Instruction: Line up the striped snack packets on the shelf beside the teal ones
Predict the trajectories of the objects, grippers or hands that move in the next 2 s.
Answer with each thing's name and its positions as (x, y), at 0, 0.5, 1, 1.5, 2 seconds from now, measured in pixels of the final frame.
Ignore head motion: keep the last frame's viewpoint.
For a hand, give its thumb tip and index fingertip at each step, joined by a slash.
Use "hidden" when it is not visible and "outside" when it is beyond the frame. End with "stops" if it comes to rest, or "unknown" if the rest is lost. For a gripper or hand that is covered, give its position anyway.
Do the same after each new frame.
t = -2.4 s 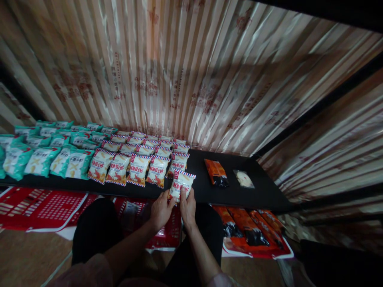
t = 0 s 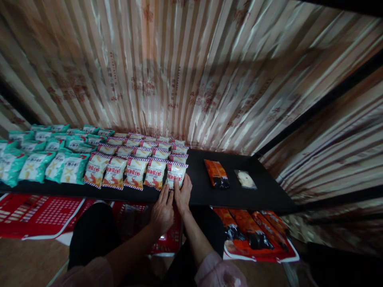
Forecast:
left hand: (169, 207)/(174, 191) (168, 206)/(174, 191) (169, 205)/(174, 190) (168, 206)/(173, 192) (167, 217)/(172, 202)
right hand: (177, 181)/(184, 174) (177, 180)/(183, 174) (177, 180)/(182, 175) (177, 181)/(183, 175) (185, 187)/(187, 181)

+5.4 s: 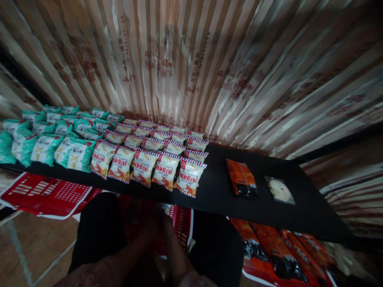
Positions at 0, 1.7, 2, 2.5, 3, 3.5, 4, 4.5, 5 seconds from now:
striped white and red snack packet: hidden (163, 214) (164, 216) (164, 218) (162, 223) (160, 226) (161, 223) (162, 220) (161, 218)

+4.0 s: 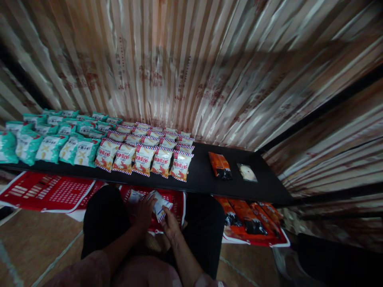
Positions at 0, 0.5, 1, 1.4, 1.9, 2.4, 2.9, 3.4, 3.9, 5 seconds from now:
left hand: (149, 208)/(156, 201) (153, 207)/(157, 200) (154, 209)/(157, 197) (151, 212)/(158, 200) (154, 207)/(157, 201) (161, 210)/(160, 201) (161, 212)/(158, 201) (154, 206)/(155, 201) (153, 205)/(153, 204) (157, 200)/(157, 199)

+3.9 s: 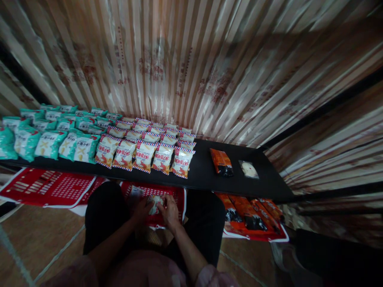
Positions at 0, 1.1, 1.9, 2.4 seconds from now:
striped white and red snack packet: (155, 204) (158, 200) (164, 196) (170, 195)
left hand: (154, 201)/(154, 200) (158, 197)/(158, 195) (164, 188)/(163, 187) (167, 195)/(167, 192)
right hand: (160, 204)/(160, 200) (161, 199)/(160, 198) (171, 193)/(169, 194) (176, 194)/(173, 195)

